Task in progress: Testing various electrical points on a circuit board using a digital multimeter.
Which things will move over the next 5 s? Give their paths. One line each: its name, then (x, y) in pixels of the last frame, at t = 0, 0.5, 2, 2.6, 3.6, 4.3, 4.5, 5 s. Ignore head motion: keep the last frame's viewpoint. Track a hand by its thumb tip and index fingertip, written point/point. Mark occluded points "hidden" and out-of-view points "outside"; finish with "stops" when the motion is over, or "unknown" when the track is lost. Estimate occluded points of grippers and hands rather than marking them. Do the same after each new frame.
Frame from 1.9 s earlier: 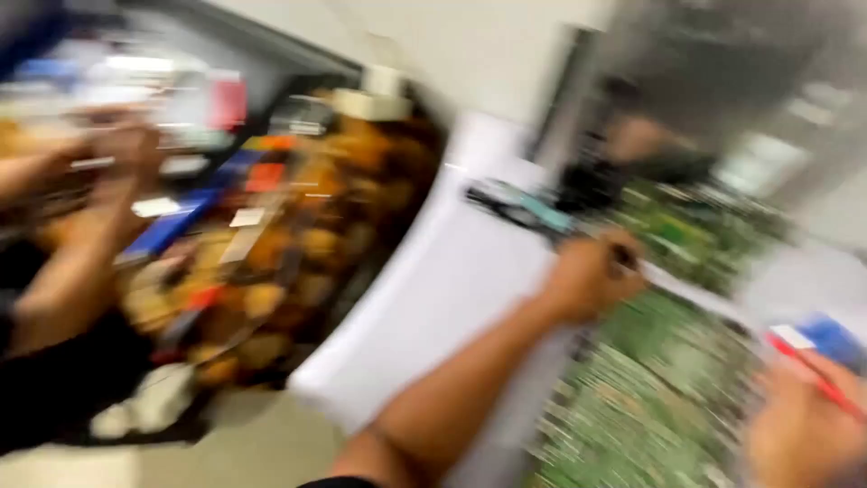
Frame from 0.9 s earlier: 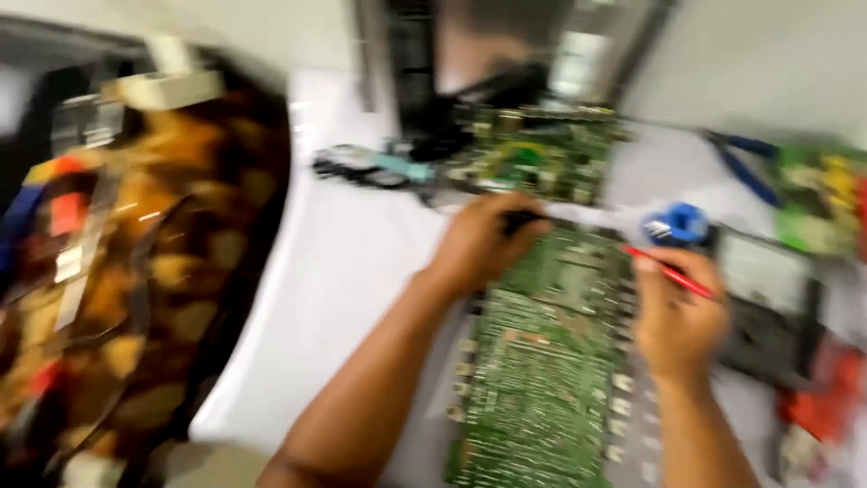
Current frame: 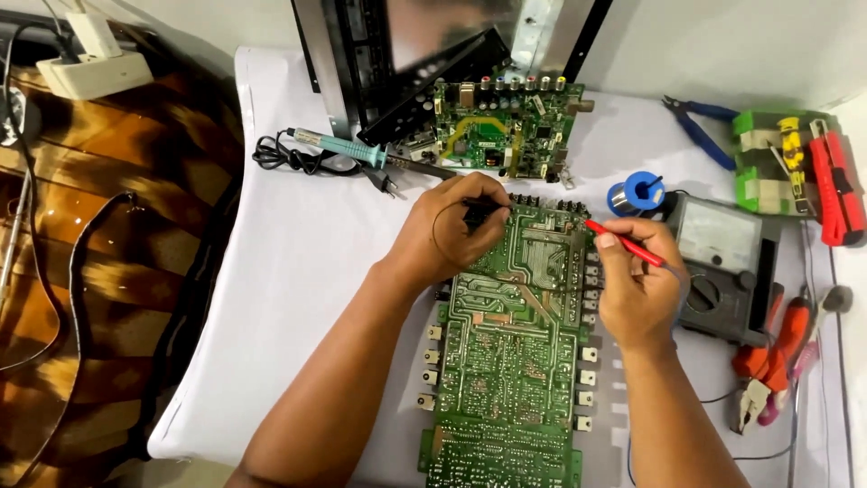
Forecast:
red multimeter probe: (625, 243) (620, 246) (613, 245) (591, 247) stops
right hand: (605, 236)/(609, 232) (606, 231)/(603, 228) (599, 234)/(597, 232) (579, 242)/(582, 233) (579, 242)/(576, 229) stops

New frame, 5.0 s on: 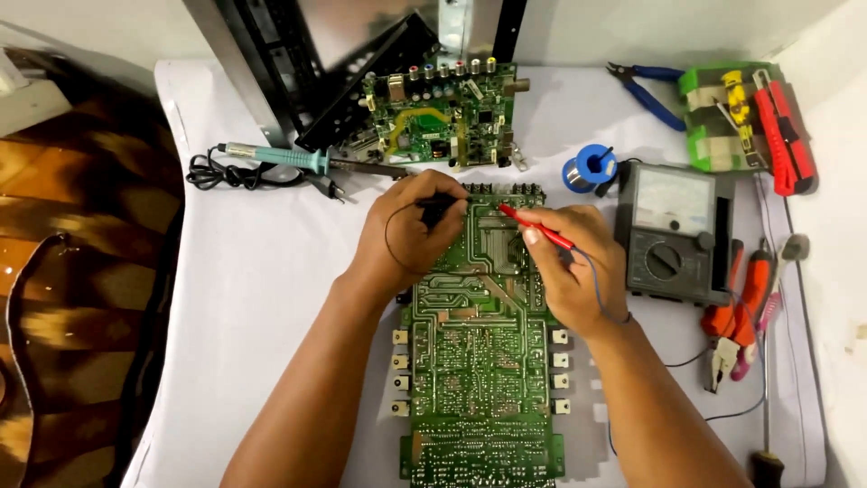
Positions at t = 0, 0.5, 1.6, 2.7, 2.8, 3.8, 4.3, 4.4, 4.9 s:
right hand: (531, 229)/(526, 215) (525, 231)/(518, 217) (531, 228)/(523, 213) (527, 229)/(519, 214) (527, 231)/(521, 217) (514, 237)/(507, 218) stops

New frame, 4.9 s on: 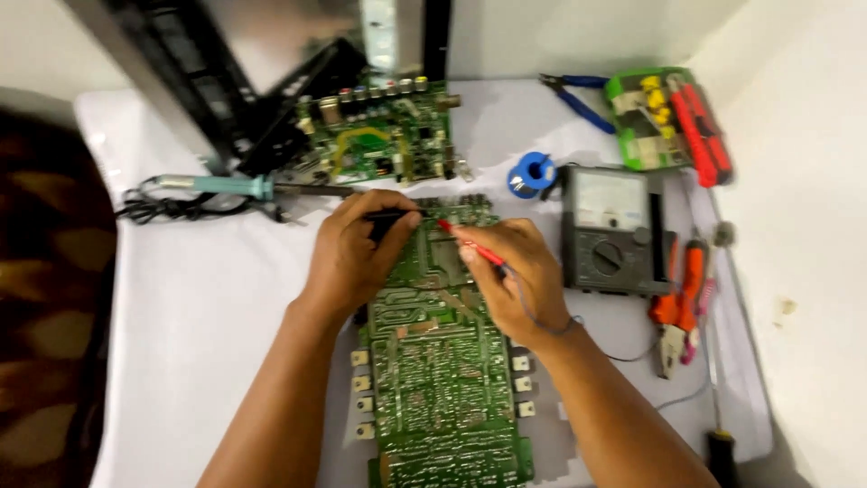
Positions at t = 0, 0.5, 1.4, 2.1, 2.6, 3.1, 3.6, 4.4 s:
red multimeter probe: (471, 244) (476, 240) (461, 243) (460, 244) (452, 248) (451, 248) (452, 247) (460, 244)
black multimeter probe: (386, 216) (361, 211) stops
left hand: (414, 215)/(412, 207) (393, 215)/(391, 207) (390, 214)/(388, 206) (392, 212)/(388, 203) (397, 211)/(392, 203) (400, 211)/(393, 203) (400, 212)/(394, 204) (393, 214)/(389, 206)
right hand: (468, 251)/(456, 231) (471, 244)/(467, 231) (462, 250)/(452, 231) (458, 254)/(449, 233) (454, 260)/(438, 239) (451, 258)/(440, 238) (451, 259)/(441, 238) (459, 254)/(448, 234)

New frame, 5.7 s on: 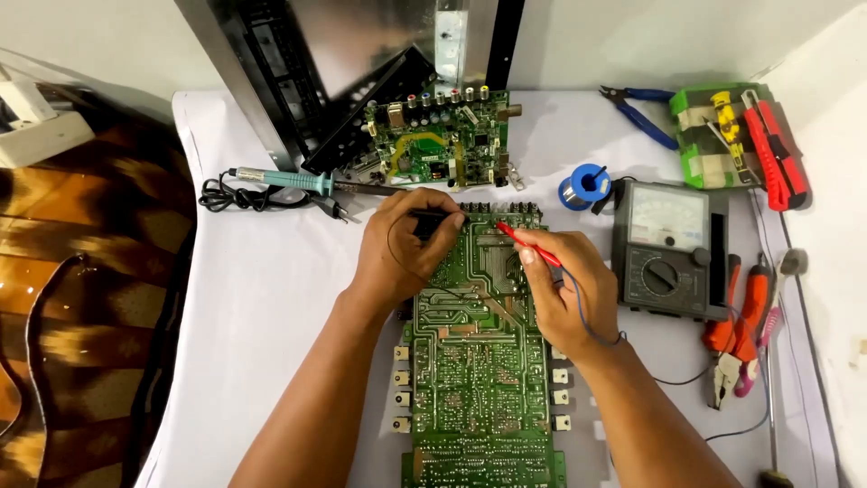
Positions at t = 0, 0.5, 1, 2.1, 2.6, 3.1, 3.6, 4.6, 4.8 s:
red multimeter probe: (530, 245) (529, 244) (525, 248) (520, 251) (561, 229) (567, 235) (556, 242) (551, 237) (558, 233)
left hand: (460, 219)/(454, 208) (460, 217)/(456, 207) (463, 214)/(460, 207) (467, 216)/(464, 209) (466, 213)/(463, 204) (440, 210)/(436, 205) (449, 219)/(444, 218) (452, 220)/(444, 209) (454, 219)/(445, 208)
right hand: (524, 247)/(514, 233) (526, 247)/(515, 233) (520, 250)/(511, 237) (520, 254)/(510, 238) (553, 232)/(552, 222) (549, 229)/(546, 220) (544, 240)/(536, 231) (539, 235)/(536, 228) (549, 230)/(542, 224)

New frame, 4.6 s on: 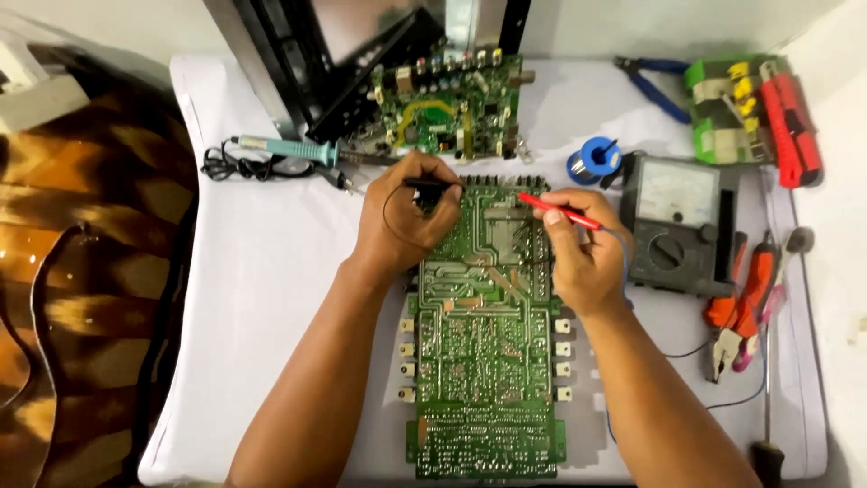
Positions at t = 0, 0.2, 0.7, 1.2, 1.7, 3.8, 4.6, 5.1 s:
red multimeter probe: (559, 211) (566, 207) (577, 208) (568, 209) (561, 219) (552, 190) (545, 215) (542, 210)
black multimeter probe: (428, 184) (427, 183) (436, 185) (447, 200) (454, 203) (455, 189) (438, 198) (440, 196)
left hand: (459, 193)/(451, 181) (461, 191)/(452, 180) (465, 186)/(462, 172) (480, 203)/(481, 187) (480, 206)/(483, 190) (475, 195)/(481, 181) (472, 204)/(472, 188) (473, 204)/(472, 186)
right hand: (548, 208)/(545, 202) (558, 204)/(551, 198) (563, 200)/(560, 195) (554, 203)/(553, 197) (543, 212)/(540, 209) (569, 240)/(541, 198) (527, 210)/(526, 203) (525, 206)/(522, 200)

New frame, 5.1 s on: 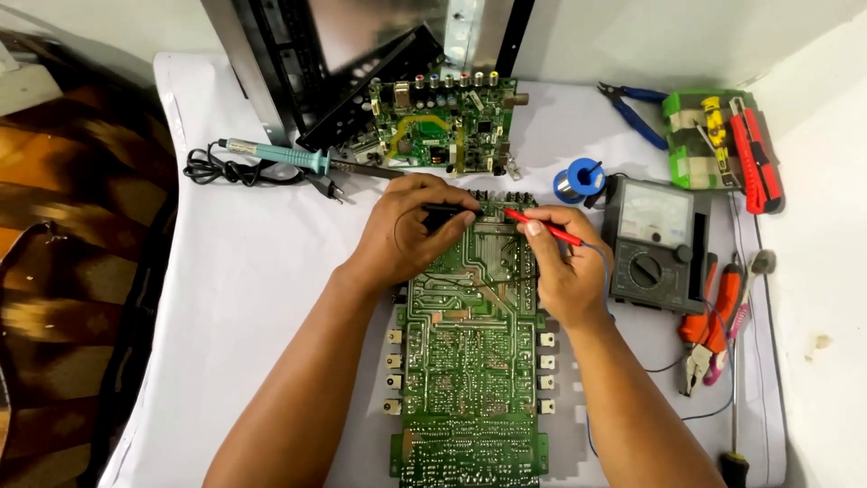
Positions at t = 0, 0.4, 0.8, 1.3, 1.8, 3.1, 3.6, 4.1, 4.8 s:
red multimeter probe: (543, 226) (541, 230) (543, 232) (561, 229) (557, 231) (549, 232) (539, 238) stops
right hand: (528, 222)/(524, 216) (527, 223)/(523, 219) (528, 224)/(524, 221) (546, 224)/(547, 218) (536, 222)/(535, 220) (534, 223)/(531, 221) (525, 228)/(524, 227) (519, 232)/(520, 227) (518, 232)/(520, 227)

